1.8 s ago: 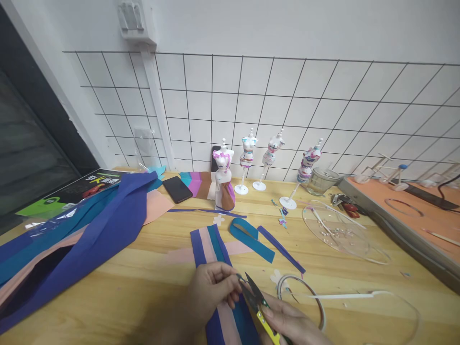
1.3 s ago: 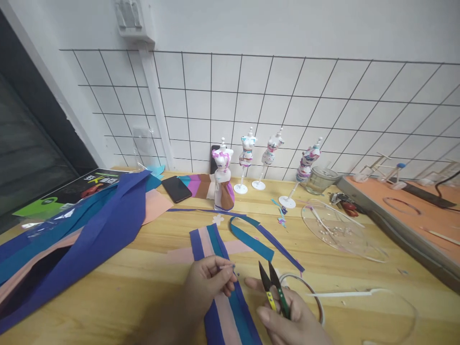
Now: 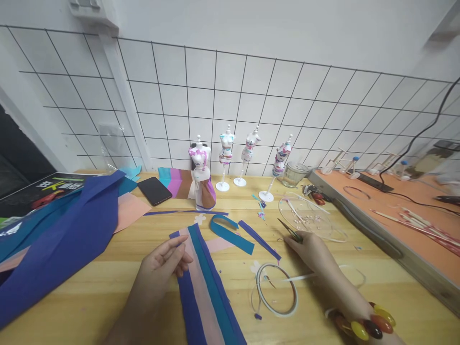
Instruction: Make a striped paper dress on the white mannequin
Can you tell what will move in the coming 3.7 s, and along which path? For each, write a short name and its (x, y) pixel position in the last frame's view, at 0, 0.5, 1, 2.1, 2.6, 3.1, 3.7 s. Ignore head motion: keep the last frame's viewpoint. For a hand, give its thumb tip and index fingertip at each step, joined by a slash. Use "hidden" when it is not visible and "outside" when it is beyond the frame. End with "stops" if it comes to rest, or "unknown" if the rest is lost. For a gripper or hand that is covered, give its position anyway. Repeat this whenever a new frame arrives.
yellow and green thread snips: (292, 233) (284, 235) (294, 230) (267, 271) (255, 273) (245, 285) (246, 286)
blue, pink and teal striped paper panel: (205, 290) (205, 290) (205, 290) (202, 291) (200, 286) (196, 285) (200, 279)
left hand: (189, 244)/(187, 238) (189, 244)/(189, 238) (188, 244)/(189, 239) (175, 243)/(171, 237) (181, 235)/(181, 239) (173, 230)/(175, 228) (199, 249)/(208, 248)
right hand: (286, 238)/(290, 247) (287, 242)/(280, 238) (288, 236)/(286, 230) (254, 266)/(253, 274) (239, 281)/(238, 276) (226, 307)/(235, 301) (227, 309)/(234, 295)

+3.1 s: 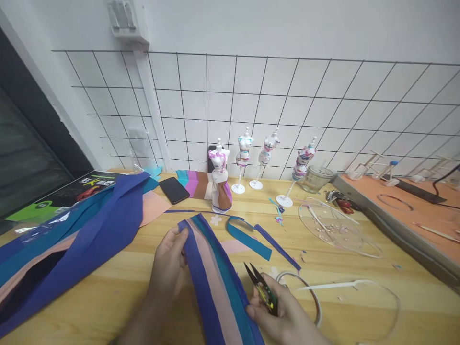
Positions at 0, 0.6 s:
left hand: (193, 227)/(194, 226) (217, 248)/(225, 248)

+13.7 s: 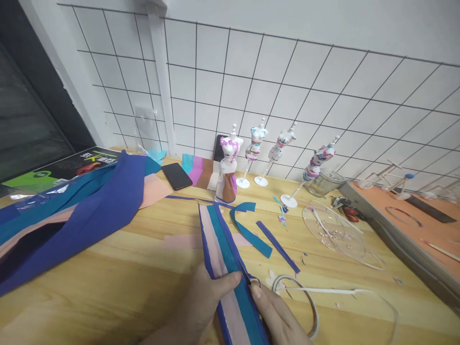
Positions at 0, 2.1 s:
right hand: (255, 298)/(241, 279) (246, 334)/(238, 284)

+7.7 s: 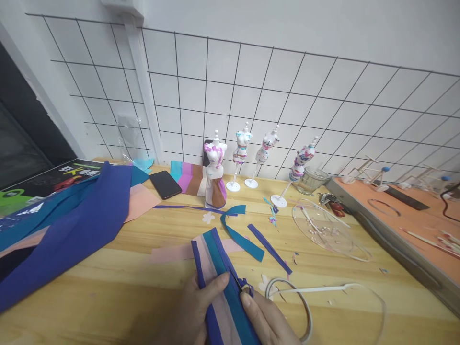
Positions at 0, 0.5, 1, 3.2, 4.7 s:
blue, pink and teal striped paper panel: (223, 289) (226, 293) (227, 294) (228, 307) (231, 311)
left hand: (232, 271)/(230, 251) (237, 279)/(236, 259) (237, 281)/(240, 266) (239, 278)/(238, 262) (242, 279)/(239, 265)

